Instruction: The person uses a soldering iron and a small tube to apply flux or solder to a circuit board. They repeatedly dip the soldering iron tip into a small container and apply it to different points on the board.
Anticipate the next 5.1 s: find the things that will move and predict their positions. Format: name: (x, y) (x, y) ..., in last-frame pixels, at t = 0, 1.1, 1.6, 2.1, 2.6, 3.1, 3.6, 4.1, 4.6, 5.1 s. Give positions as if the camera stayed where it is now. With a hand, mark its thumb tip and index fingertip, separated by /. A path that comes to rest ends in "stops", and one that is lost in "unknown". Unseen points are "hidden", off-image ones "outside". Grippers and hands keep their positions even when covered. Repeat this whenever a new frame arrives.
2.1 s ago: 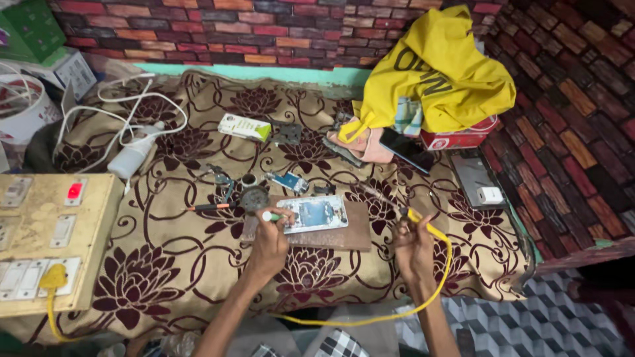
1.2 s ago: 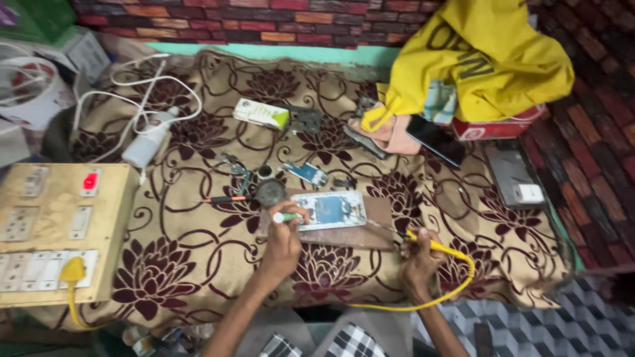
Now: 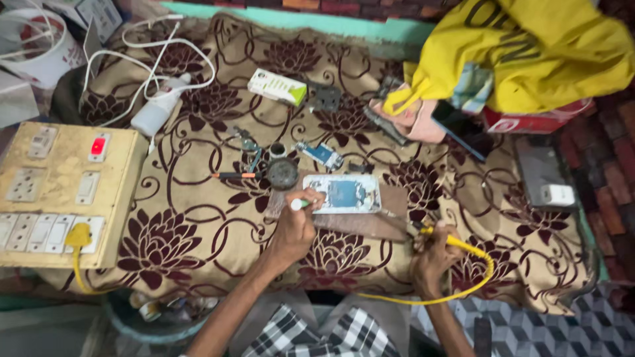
green screwdriver with white cap: (304, 203) (333, 180) (348, 161) (342, 177) (348, 188) (345, 187) (347, 188) (346, 187) (346, 183) (342, 183)
left hand: (307, 208)/(309, 198) (339, 186)/(348, 182) (351, 164)/(359, 165) (345, 181)/(353, 179) (347, 194)/(356, 188) (348, 190)/(355, 192) (344, 198)/(356, 187) (344, 194)/(357, 186) (340, 196)/(353, 185) (344, 187)/(354, 188)
right hand: (442, 223)/(432, 230) (445, 227)/(435, 235) (459, 229)/(441, 231) (454, 230)/(439, 233) (451, 230)/(438, 235) (449, 230)/(436, 236) (447, 227)/(435, 231) stops

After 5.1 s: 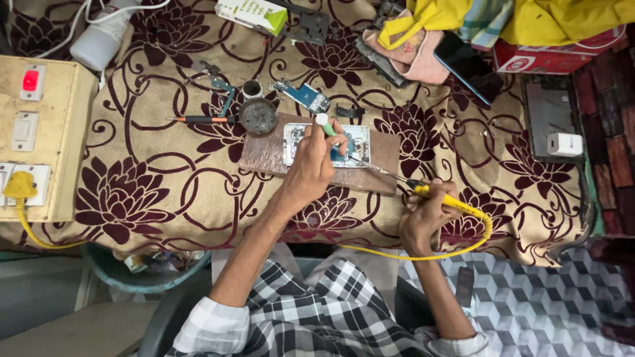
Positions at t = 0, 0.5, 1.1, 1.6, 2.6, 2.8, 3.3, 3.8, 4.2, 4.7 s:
yellow soldering iron: (421, 188) (423, 175) (418, 184) (421, 192) (422, 234) (422, 235) (444, 243) (442, 245) (442, 243) (429, 250)
green screwdriver with white cap: (328, 129) (264, 137) (232, 125) (233, 128) (345, 222) (347, 227) (354, 236) (355, 243) (352, 242) (344, 238)
round dark metal tin: (258, 116) (258, 116) (260, 119) (261, 117) (353, 171) (359, 173) (361, 175) (359, 182) (360, 183) (344, 183)
left hand: (330, 135)/(342, 136) (280, 144)/(288, 132) (277, 137)/(247, 113) (279, 135)/(249, 104) (357, 193)/(344, 163) (364, 199)/(344, 165) (362, 198)/(344, 174) (360, 201)/(343, 177) (368, 208)/(344, 180) (353, 202)/(330, 176)
right hand: (440, 181)/(431, 188) (429, 177)/(431, 173) (430, 189)/(429, 187) (431, 198)/(431, 192) (443, 237)/(433, 237) (448, 239)/(438, 234) (473, 245)/(458, 241) (463, 248)/(460, 245) (468, 257)/(461, 244) (452, 250)/(439, 247)

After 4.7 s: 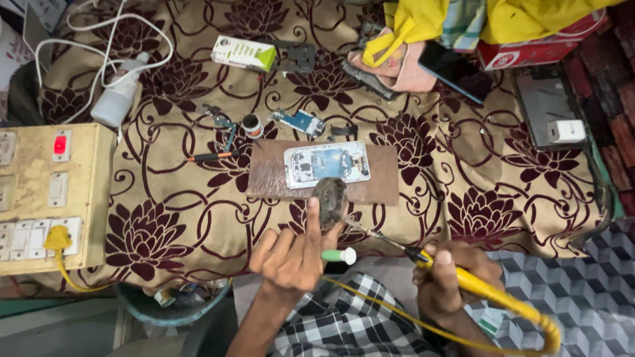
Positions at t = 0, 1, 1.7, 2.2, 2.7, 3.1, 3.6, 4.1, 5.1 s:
yellow soldering iron: (425, 259) (426, 263) (418, 250) (447, 179) (434, 184) (436, 181) (443, 184) (449, 176) (428, 189)
green screwdriver with white cap: (332, 256) (338, 275) (327, 268) (251, 180) (252, 171) (315, 150) (315, 131) (319, 147) (320, 150)
round dark metal tin: (329, 201) (336, 212) (330, 209) (269, 170) (258, 165) stops
left hand: (339, 219)/(311, 198) (330, 229)/(316, 214) (329, 228)/(306, 211) (283, 178)/(253, 172) (252, 178)/(259, 174) (319, 155)/(328, 150) (319, 132)/(325, 125) (324, 149)/(327, 137) (328, 152)/(331, 148)
right hand: (447, 257)/(436, 254) (446, 278)/(443, 264) (440, 259)/(441, 251) (462, 185)/(457, 177) (455, 192)/(443, 179) (454, 182)/(439, 178) (466, 187)/(444, 182) (465, 180)/(451, 177) (447, 181)/(433, 185)

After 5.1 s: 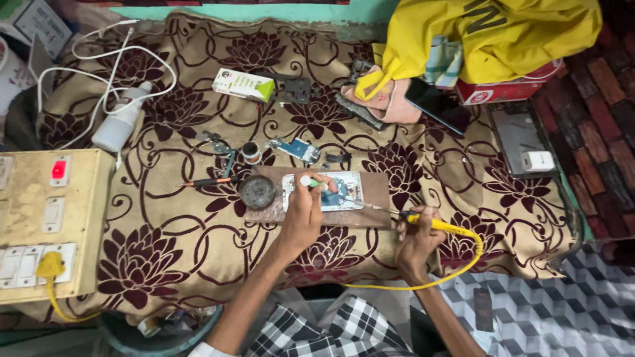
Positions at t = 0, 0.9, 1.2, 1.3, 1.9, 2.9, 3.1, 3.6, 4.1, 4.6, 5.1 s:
left hand: (321, 186)/(324, 182) (312, 185)/(314, 183) (313, 193)/(318, 189) (312, 194)/(317, 189) (312, 193)/(316, 187) stops
right hand: (430, 210)/(418, 214) (425, 211)/(420, 216) (418, 213)/(414, 217) stops

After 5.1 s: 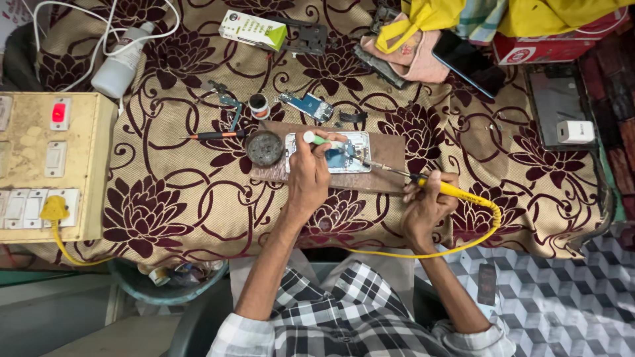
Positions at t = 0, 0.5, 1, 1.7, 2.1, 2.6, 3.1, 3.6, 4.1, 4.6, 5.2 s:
yellow soldering iron: (421, 180) (418, 178) (417, 178) (417, 178) (417, 182) (418, 181) (419, 179) (418, 171) (401, 148) (422, 181) (441, 174)
green screwdriver with white cap: (319, 140) (319, 140) (324, 143) (323, 142) (325, 142) (327, 142) (329, 141) (329, 139) (330, 140) (325, 139) (328, 121)
left hand: (321, 142)/(324, 136) (321, 145)/(325, 136) (321, 146)/(329, 137) (320, 147)/(331, 137) (320, 145)/(330, 136) (320, 148)/(331, 136) (321, 149)/(334, 133) (322, 148)/(334, 132) (325, 142)/(334, 132) (321, 143)/(331, 132) (327, 127)/(334, 119)
right hand: (437, 173)/(428, 180) (434, 171)/(428, 176) (429, 170)/(425, 179) (432, 171)/(429, 175) (433, 172)/(431, 180) (434, 172)/(432, 180) (435, 169)/(432, 177) (427, 159)/(424, 170) (400, 136)/(406, 151) (433, 170)/(433, 176) (450, 178)/(448, 170)

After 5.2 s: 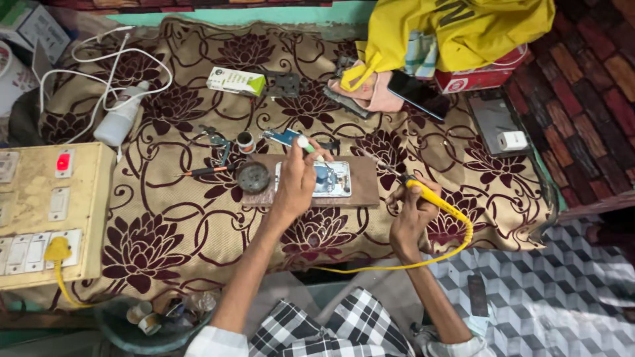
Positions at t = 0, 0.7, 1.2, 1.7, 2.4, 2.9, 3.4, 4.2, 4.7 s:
yellow soldering iron: (411, 184) (400, 197) (397, 194) (398, 194) (399, 195) (401, 194) (400, 193) (395, 194) (399, 198)
right hand: (418, 186)/(416, 181) (413, 190)/(406, 196) (409, 187)/(402, 192) (412, 188)/(405, 192) (413, 189)/(404, 194) (415, 188)/(404, 194) (415, 187)/(405, 193) (406, 187)/(400, 193) (411, 188)/(407, 197)

